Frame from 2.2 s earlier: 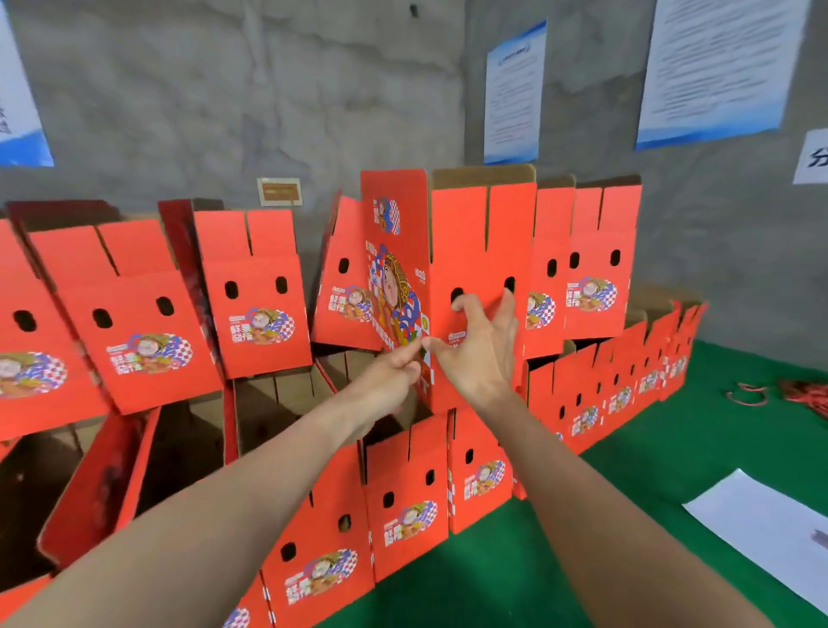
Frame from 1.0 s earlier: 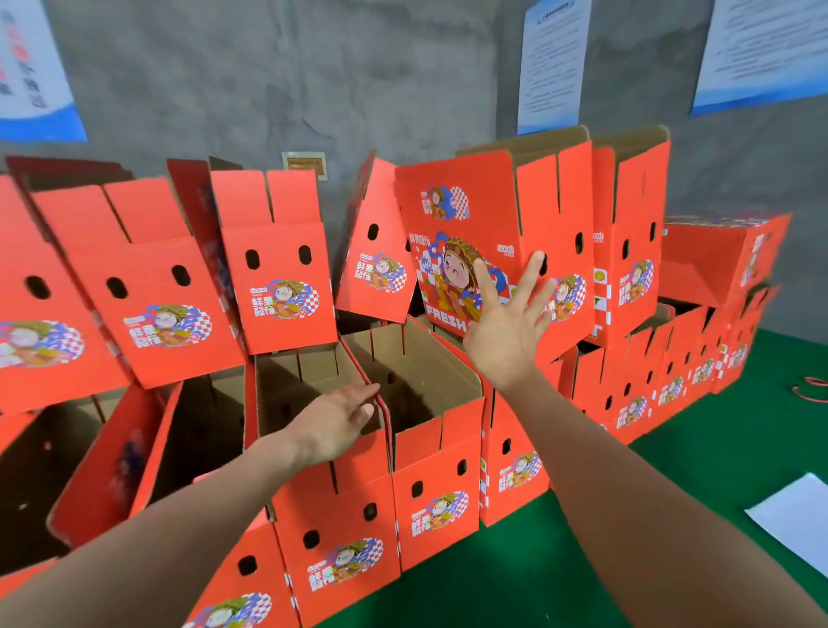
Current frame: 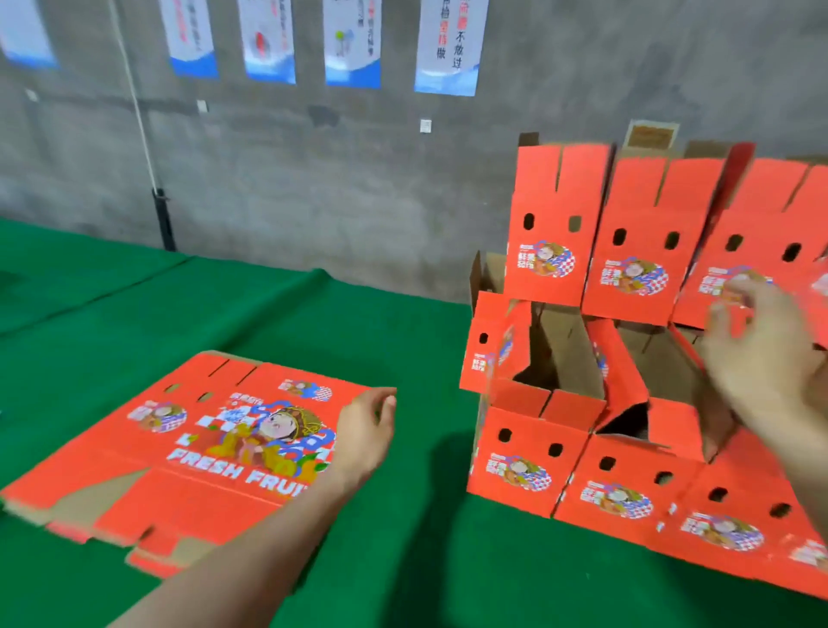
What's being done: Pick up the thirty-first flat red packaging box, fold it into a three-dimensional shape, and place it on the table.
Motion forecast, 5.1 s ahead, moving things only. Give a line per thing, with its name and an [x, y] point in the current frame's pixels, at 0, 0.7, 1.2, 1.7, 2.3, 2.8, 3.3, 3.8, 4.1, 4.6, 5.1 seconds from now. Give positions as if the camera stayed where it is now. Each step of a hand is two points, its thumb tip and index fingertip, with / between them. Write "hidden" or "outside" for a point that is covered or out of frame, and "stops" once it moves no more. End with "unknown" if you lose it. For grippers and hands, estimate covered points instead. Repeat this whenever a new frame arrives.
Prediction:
red fresh fruit box: [207, 453] [167, 458] [146, 408] [170, 422] [416, 620] outside outside outside outside outside outside
left hand: [390, 397]/[393, 392] [158, 490]/[175, 471] [146, 453]/[166, 404] [242, 322]/[250, 328] [460, 362]/[458, 379] [523, 387]/[525, 388] [496, 366]/[511, 373] outside/[538, 581] [412, 606]/[439, 492] [227, 336]/[104, 391] [320, 276]/[261, 317]
right hand: [721, 306]/[733, 290] [293, 502]/[292, 494] [342, 395]/[338, 384] [398, 416]/[372, 396] [518, 451]/[537, 395] [658, 472]/[710, 498] [656, 502]/[697, 503] [549, 446]/[560, 393] [503, 410]/[497, 369] [543, 403]/[541, 347] [698, 398]/[672, 407]

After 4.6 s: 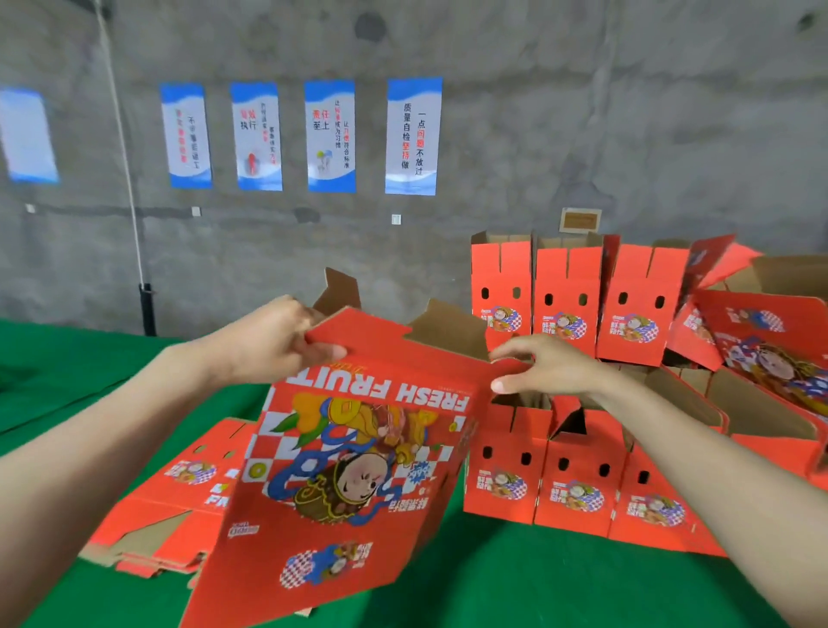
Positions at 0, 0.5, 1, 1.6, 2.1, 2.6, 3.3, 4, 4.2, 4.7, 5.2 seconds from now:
red fresh fruit box: [356, 460] [432, 428] [543, 500] [557, 542] [560, 543] [556, 539] [554, 555] [556, 561] [552, 560] [554, 571] [555, 574]
left hand: [347, 350]/[314, 367] [393, 319]/[368, 337] [459, 424]/[433, 425] [467, 457]/[456, 433] [484, 457]/[466, 449] [461, 466]/[409, 387] [489, 436]/[503, 417] [488, 450]/[509, 434] [504, 447]/[515, 455] [517, 485]/[508, 426] [520, 490]/[511, 435]
right hand: [490, 386]/[488, 360] [552, 366]/[552, 380] [657, 418]/[678, 475] [657, 486]/[681, 532] [658, 517]/[652, 475] [661, 523]/[650, 509] [667, 518]/[604, 496] [641, 468]/[641, 454] [623, 467]/[614, 463] [598, 496]/[607, 458] [598, 500]/[609, 455]

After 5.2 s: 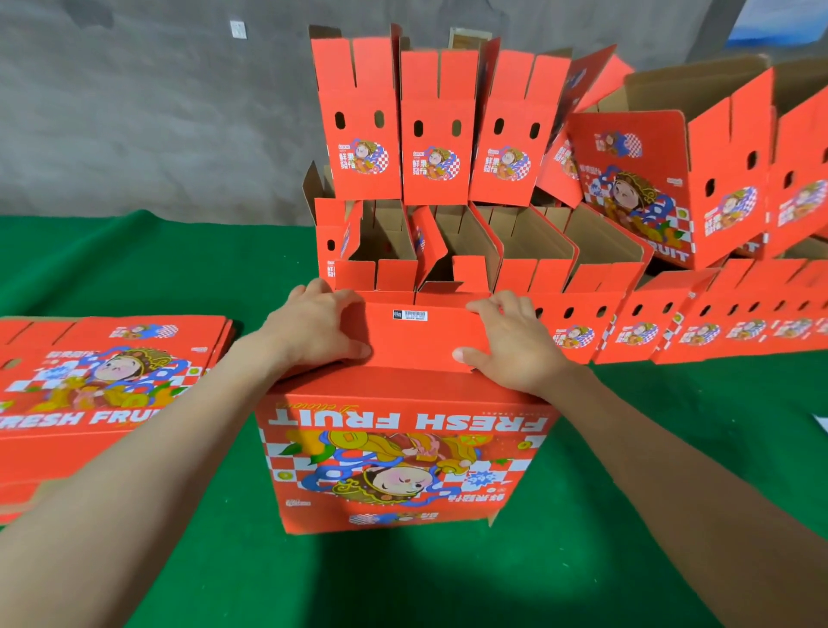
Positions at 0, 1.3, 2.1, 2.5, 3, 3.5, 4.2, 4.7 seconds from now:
red fresh fruit box: [408, 421] [330, 405] [493, 187] [647, 80] [701, 112] [739, 136] [741, 126] [705, 115]
left hand: [371, 349]/[363, 291] [169, 362]/[247, 359] [373, 315]/[392, 304] [474, 212]/[472, 210] [579, 209]/[595, 155] [617, 206]/[638, 160] [620, 208]/[620, 185] [475, 184]/[475, 181]
right hand: [452, 345]/[467, 298] [477, 378]/[484, 248] [451, 318]/[526, 265] [517, 203]/[596, 156] [585, 192]/[640, 160] [642, 188]/[717, 144] [637, 214]/[654, 166] [594, 178]/[614, 147]

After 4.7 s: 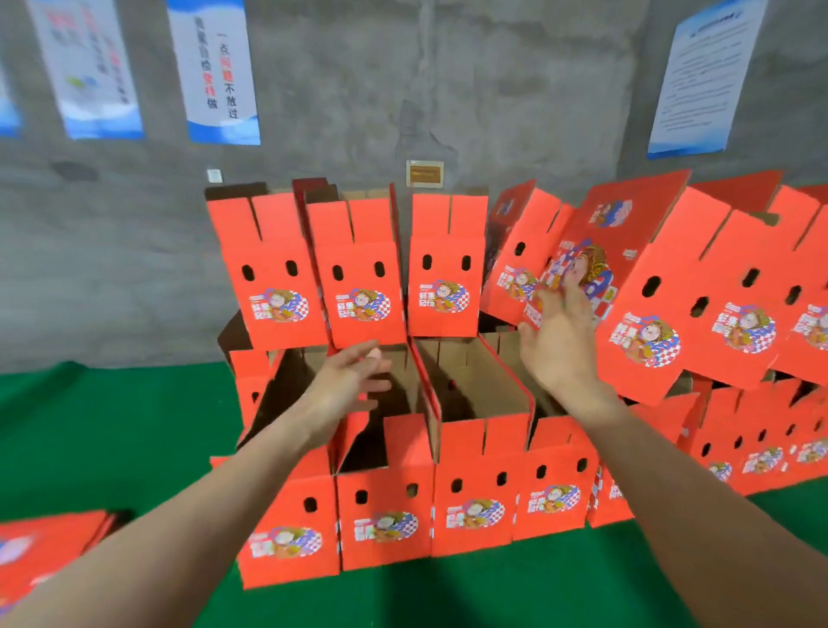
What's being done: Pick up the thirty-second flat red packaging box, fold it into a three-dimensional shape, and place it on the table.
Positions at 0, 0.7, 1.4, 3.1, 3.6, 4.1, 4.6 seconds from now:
red fresh fruit box: [45, 554] [45, 554] outside [163, 605] [247, 609] [322, 612] [216, 605]
left hand: [378, 351]/[384, 342] outside outside unknown
right hand: [526, 327]/[543, 290] outside outside outside unknown

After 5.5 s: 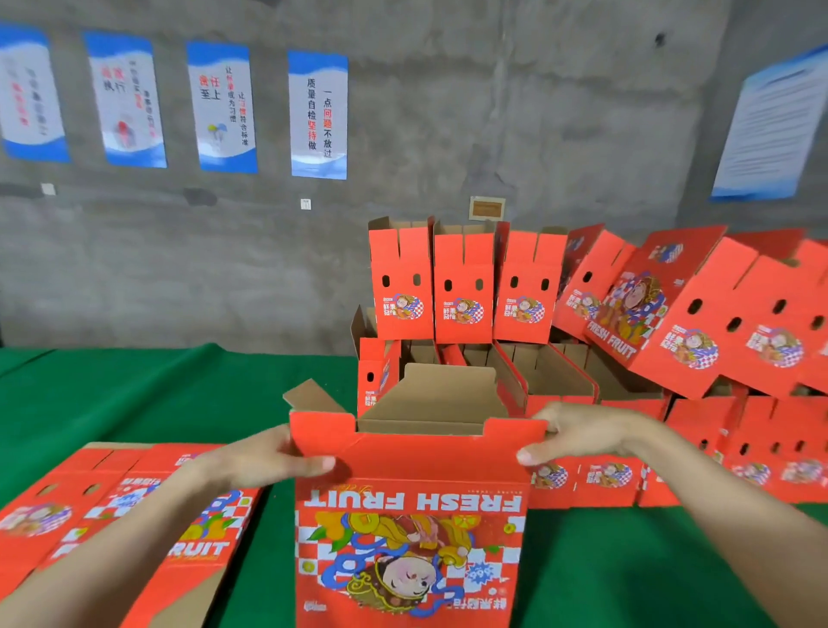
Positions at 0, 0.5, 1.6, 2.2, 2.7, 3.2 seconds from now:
red fresh fruit box: [411, 511] [435, 513] [433, 530] [433, 538] [430, 531] [435, 541]
left hand: [345, 465]/[347, 452] [340, 441]/[327, 449] [351, 450]/[291, 401] [383, 460]/[383, 442] [368, 446]/[397, 406] [379, 431]/[380, 446]
right hand: [517, 463]/[516, 465] [527, 441]/[562, 459] [515, 442]/[560, 463] [504, 473]/[489, 418] [503, 475]/[482, 430] [497, 444]/[499, 431]

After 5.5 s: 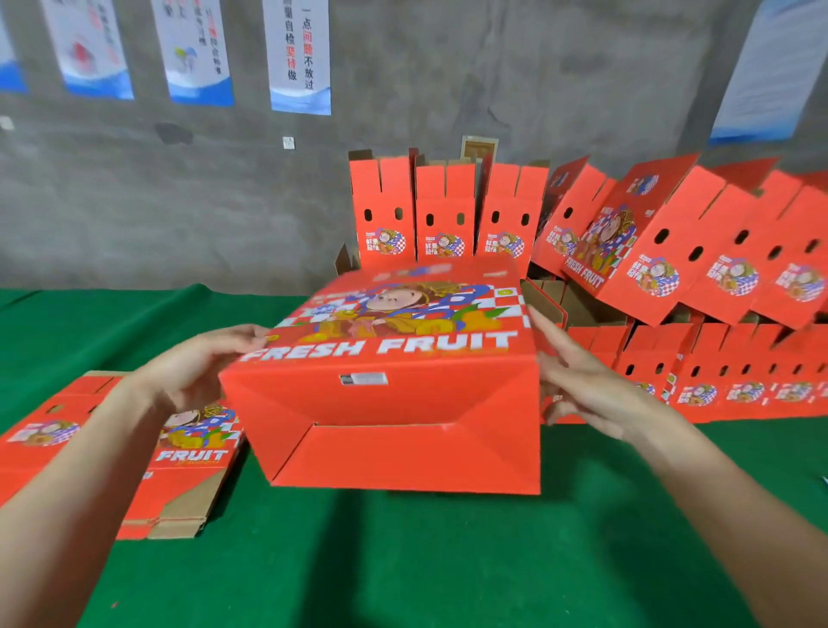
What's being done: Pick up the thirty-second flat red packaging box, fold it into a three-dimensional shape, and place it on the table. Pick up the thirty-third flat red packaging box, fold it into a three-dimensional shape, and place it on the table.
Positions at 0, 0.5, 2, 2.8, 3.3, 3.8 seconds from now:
red fresh fruit box: [395, 373] [423, 300] [618, 221] [597, 232] [544, 232] hidden
red fresh fruit box: [136, 453] [136, 453] [136, 453] [136, 453] [136, 453] [110, 447]
left hand: [271, 346]/[285, 341] [318, 338]/[328, 304] [576, 289]/[574, 248] [509, 300]/[501, 272] [307, 330]/[307, 330] [31, 468]/[32, 470]
right hand: [516, 358]/[515, 302] [487, 356]/[503, 320] [574, 248]/[598, 232] [541, 272]/[548, 243] [437, 265]/[438, 256] [222, 449]/[231, 455]

